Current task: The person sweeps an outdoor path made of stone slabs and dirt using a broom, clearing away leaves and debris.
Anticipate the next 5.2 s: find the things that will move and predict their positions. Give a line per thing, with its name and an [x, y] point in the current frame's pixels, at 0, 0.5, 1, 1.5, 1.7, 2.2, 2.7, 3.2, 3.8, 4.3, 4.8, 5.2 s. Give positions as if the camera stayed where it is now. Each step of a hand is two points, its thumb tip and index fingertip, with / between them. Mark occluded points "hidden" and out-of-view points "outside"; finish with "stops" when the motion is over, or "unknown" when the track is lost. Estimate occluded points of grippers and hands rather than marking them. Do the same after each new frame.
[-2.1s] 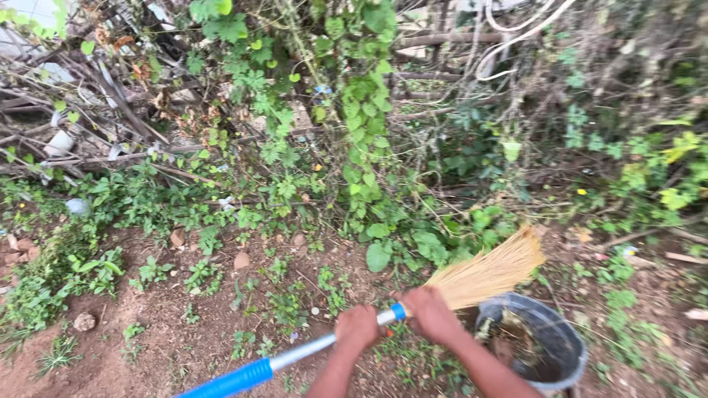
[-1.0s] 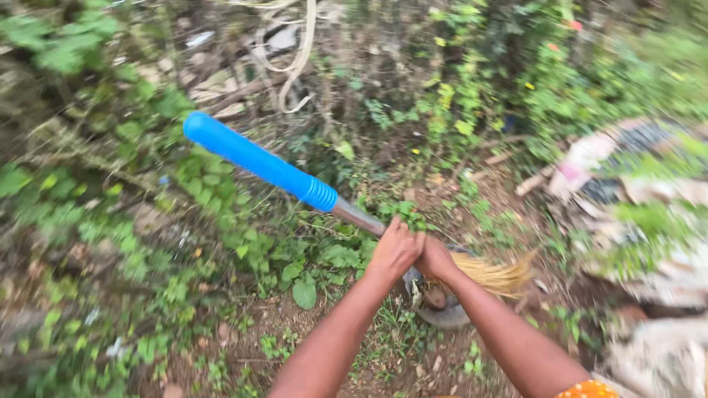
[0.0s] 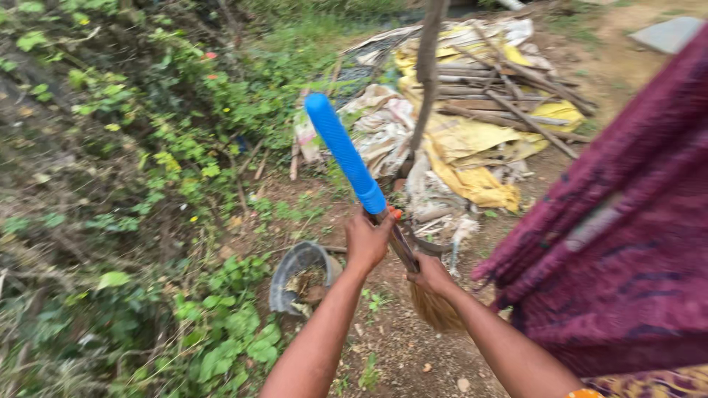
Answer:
grass broom with blue handle: [398, 241] [342, 389] outside outside hidden hidden hidden hidden hidden hidden hidden hidden
left hand: [397, 212]/[386, 205] [365, 350]/[351, 328] outside outside unknown
right hand: [405, 276]/[410, 260] [385, 362]/[396, 328] outside unknown

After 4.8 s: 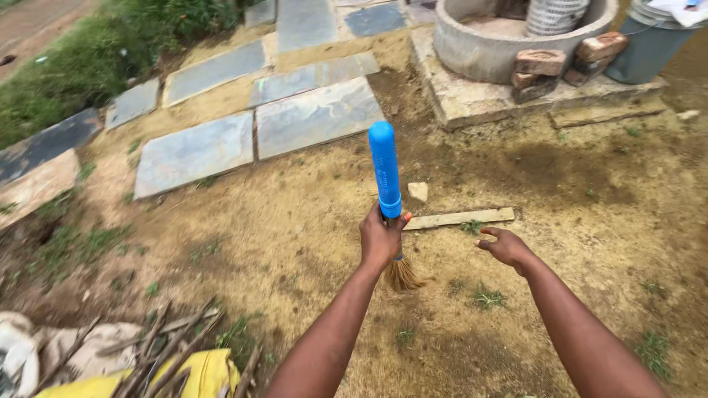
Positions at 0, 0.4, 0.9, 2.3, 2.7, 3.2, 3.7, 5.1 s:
grass broom with blue handle: [395, 234] [466, 228] [523, 217] [489, 194] [486, 169] [465, 133] [444, 97] [391, 4]
left hand: [410, 215]/[394, 210] [485, 206]/[463, 194] [539, 196]/[516, 188] [507, 179]/[486, 166] [499, 155]/[479, 142] [481, 121]/[458, 112] [452, 80]/[443, 68] outside
right hand: [476, 243]/[483, 230] [540, 245]/[543, 233] [581, 220]/[577, 209] [518, 212]/[519, 198] [509, 200]/[510, 164] [459, 149]/[456, 138] [435, 108]/[430, 100] [388, 27]/[388, 20]

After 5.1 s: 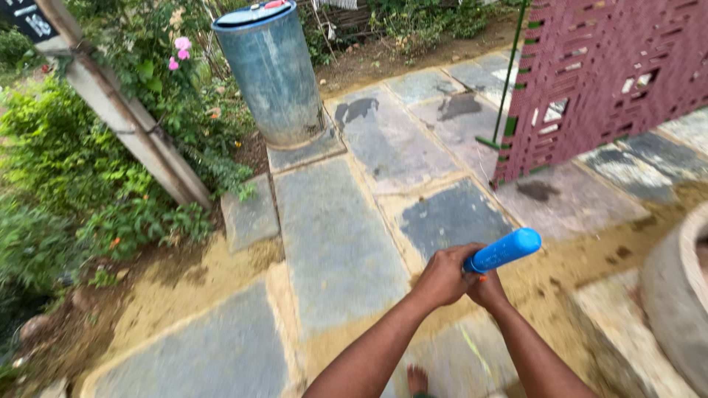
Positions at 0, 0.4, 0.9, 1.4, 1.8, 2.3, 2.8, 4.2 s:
grass broom with blue handle: [473, 265] [437, 213] [430, 171] [439, 152] [450, 130] [450, 100] [466, 90] [531, 49]
left hand: [481, 279]/[484, 249] [442, 209]/[442, 188] [434, 167]/[435, 147] [434, 139]/[441, 122] [445, 116]/[454, 103] [435, 84]/[451, 73] [458, 63]/[465, 67] [517, 49]/[525, 52]
right hand: [461, 271]/[462, 258] [431, 225]/[432, 218] [425, 187]/[426, 179] [432, 174]/[434, 170] [441, 151]/[445, 147] [446, 119]/[448, 112] [456, 110]/[461, 104] [523, 65]/[522, 60]

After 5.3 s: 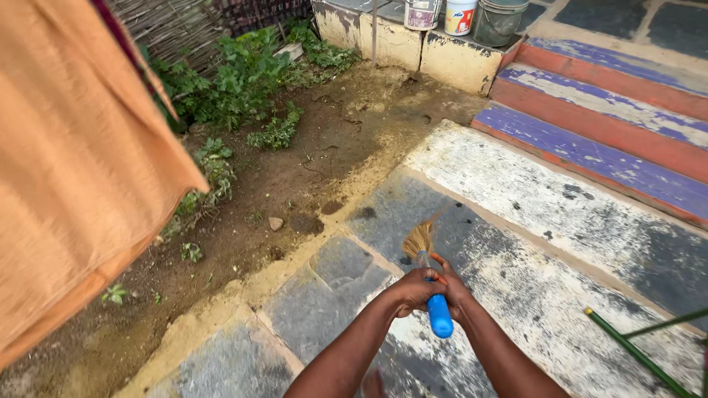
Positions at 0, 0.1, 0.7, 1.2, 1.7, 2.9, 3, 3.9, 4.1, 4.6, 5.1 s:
grass broom with blue handle: [428, 271] [430, 255] [453, 198] [461, 163] [454, 110] [414, 108] [413, 110] [399, 182] [376, 198] [406, 164] [367, 183]
left hand: [444, 289]/[445, 285] [446, 269]/[446, 268] [460, 217]/[460, 214] [470, 158]/[467, 160] [464, 116]/[459, 128] [415, 127]/[412, 130] [406, 132]/[405, 134] [374, 170]/[371, 175] [369, 180]/[366, 184] [354, 210]/[351, 215] [353, 195]/[350, 199]
right hand: [441, 261]/[431, 255] [444, 247]/[432, 243] [459, 202]/[445, 213] [463, 162]/[454, 161] [451, 118]/[450, 111] [422, 123]/[421, 127] [425, 128]/[423, 129] [412, 191]/[415, 191] [400, 201]/[398, 202] [412, 185]/[414, 183] [397, 190]/[391, 187]

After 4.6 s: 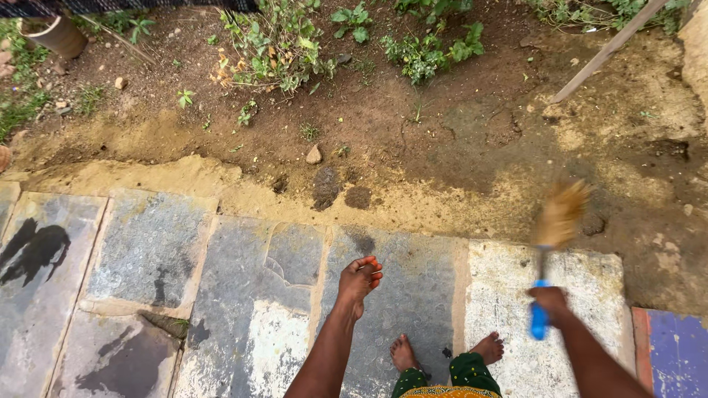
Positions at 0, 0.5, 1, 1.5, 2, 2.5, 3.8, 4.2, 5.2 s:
grass broom with blue handle: [543, 265] [462, 233] [597, 269] [503, 259] [611, 273] [627, 263] [578, 241] [563, 213] [660, 189]
left hand: [375, 263]/[374, 259] [391, 250]/[391, 245] [399, 242]/[380, 226] [448, 222]/[421, 184] [476, 232]/[457, 189] [497, 223]/[479, 185] [536, 196]/[523, 166] [545, 188]/[533, 162] [545, 210]/[523, 197]
right hand: [511, 291]/[518, 292] [474, 282]/[479, 267] [557, 304]/[558, 296] [531, 316]/[540, 294] [599, 315]/[612, 306] [630, 327]/[644, 330] [578, 291]/[578, 286] [611, 278]/[607, 260] [639, 235]/[651, 236]

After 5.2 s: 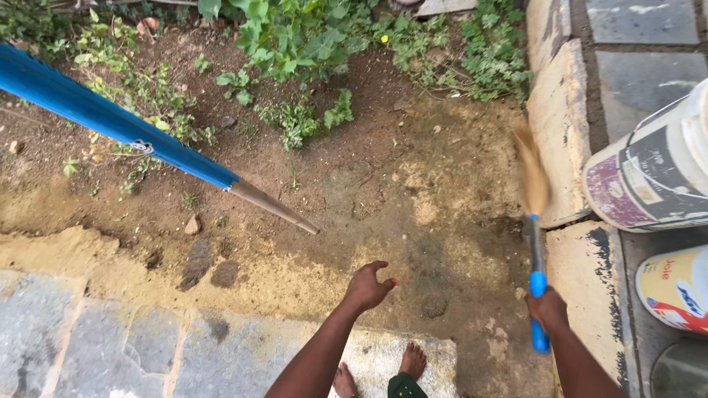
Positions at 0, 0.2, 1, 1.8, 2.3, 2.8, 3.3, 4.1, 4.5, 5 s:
grass broom with blue handle: [537, 243] [442, 265] [461, 260] [479, 283] [344, 277] [377, 309] [424, 281] [444, 277] [546, 290] [427, 280]
left hand: [396, 282]/[384, 263] [386, 280]/[374, 264] [369, 281]/[358, 267] [288, 310]/[282, 297] [269, 315]/[265, 302] [274, 318]/[262, 300] [301, 292]/[267, 255] [373, 295]/[355, 257] [382, 289]/[365, 250] [407, 267]/[390, 227]
right hand: [515, 292]/[529, 291] [451, 299]/[459, 296] [466, 309]/[466, 303] [460, 321]/[471, 313] [379, 334]/[384, 310] [388, 349]/[394, 347] [457, 353]/[457, 319] [484, 355]/[486, 322] [528, 335]/[539, 335] [482, 340]/[475, 315]

